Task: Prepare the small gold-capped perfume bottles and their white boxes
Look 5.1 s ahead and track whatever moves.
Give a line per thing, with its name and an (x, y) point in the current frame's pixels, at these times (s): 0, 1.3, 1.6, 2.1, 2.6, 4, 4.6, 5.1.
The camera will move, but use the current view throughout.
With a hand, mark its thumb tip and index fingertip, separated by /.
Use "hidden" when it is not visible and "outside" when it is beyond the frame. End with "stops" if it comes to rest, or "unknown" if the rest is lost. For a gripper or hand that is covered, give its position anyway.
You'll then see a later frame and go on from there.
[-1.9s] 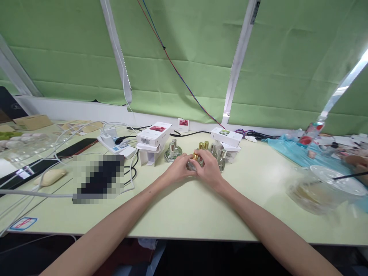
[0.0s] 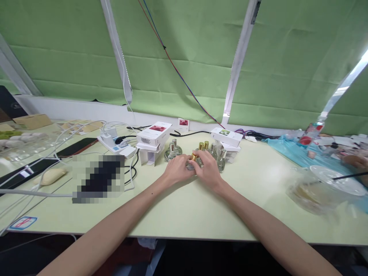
left hand: (192, 168)/(191, 167) (194, 171)/(190, 170) (194, 171)/(192, 169) (194, 170)/(194, 167) (193, 170)/(195, 166) (194, 172)/(198, 160) (192, 175)/(198, 164) (189, 172)/(199, 160)

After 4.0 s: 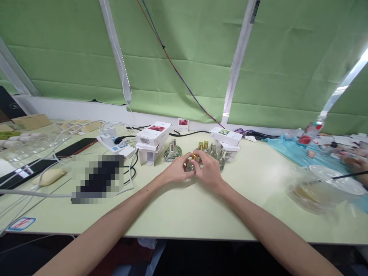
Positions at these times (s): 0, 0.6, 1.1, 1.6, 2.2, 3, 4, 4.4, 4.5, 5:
left hand: (193, 172)/(197, 160) (192, 174)/(197, 164) (189, 172)/(199, 160) (189, 169)/(198, 160) (189, 171)/(199, 160) (191, 172)/(197, 162) (193, 173)/(197, 162) (193, 172)/(194, 161) (194, 172)/(193, 161) (195, 170)/(190, 164)

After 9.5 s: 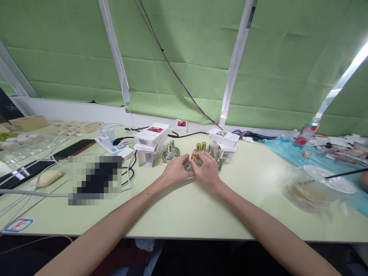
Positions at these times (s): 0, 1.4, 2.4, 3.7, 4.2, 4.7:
gold-capped glass perfume bottle: (191, 164) (187, 160) (185, 158) stops
left hand: (192, 171)/(187, 167) (190, 161)/(186, 156) (189, 157)/(189, 154) (191, 164)/(194, 155) (190, 171)/(194, 174) (189, 173)/(198, 172)
right hand: (192, 160)/(191, 155) (196, 160)/(192, 157) (197, 159)/(192, 157) (197, 159)/(192, 157) (197, 156)/(194, 152) (182, 142)/(177, 134)

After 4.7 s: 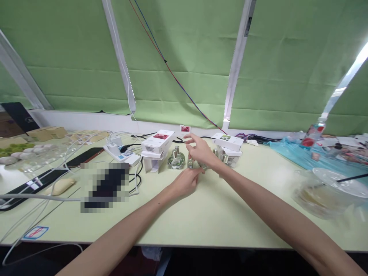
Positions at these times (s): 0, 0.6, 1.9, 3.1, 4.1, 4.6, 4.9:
white box with red flower picture: (158, 141) (158, 142) (198, 156) (191, 163) (189, 167) (189, 173) (191, 173)
left hand: (195, 178)/(204, 176) (204, 178)/(206, 179) (210, 189)/(210, 191) (193, 158)/(193, 154) (183, 158)/(187, 157) (179, 158)/(184, 161) (182, 159)/(187, 163)
right hand: (188, 147)/(183, 139) (174, 137)/(169, 133) (210, 147)/(207, 145) (199, 171)/(191, 170) (193, 178)/(184, 172) (202, 176)/(191, 174) (212, 161)/(210, 157)

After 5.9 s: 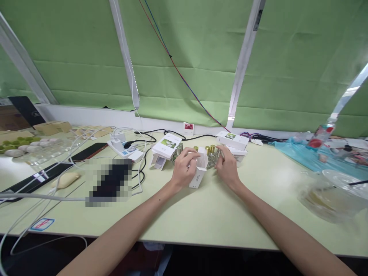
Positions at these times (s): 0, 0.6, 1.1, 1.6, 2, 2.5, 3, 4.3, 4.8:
gold-capped glass perfume bottle: (213, 156) (212, 156) (212, 158) (211, 161) (211, 162) (211, 162) (213, 164) stops
left hand: (192, 159)/(201, 158) (191, 159)/(201, 159) (191, 158)/(200, 159) (191, 158)/(199, 160) (191, 157)/(199, 160) (195, 158)/(198, 160) (193, 160)/(194, 162) stops
right hand: (221, 157)/(214, 146) (216, 164)/(207, 148) (216, 162)/(206, 149) (215, 157)/(208, 152) (214, 158)/(208, 157) (214, 159)/(213, 157) (211, 157)/(211, 154) (206, 161)/(209, 161) (205, 162)/(208, 158)

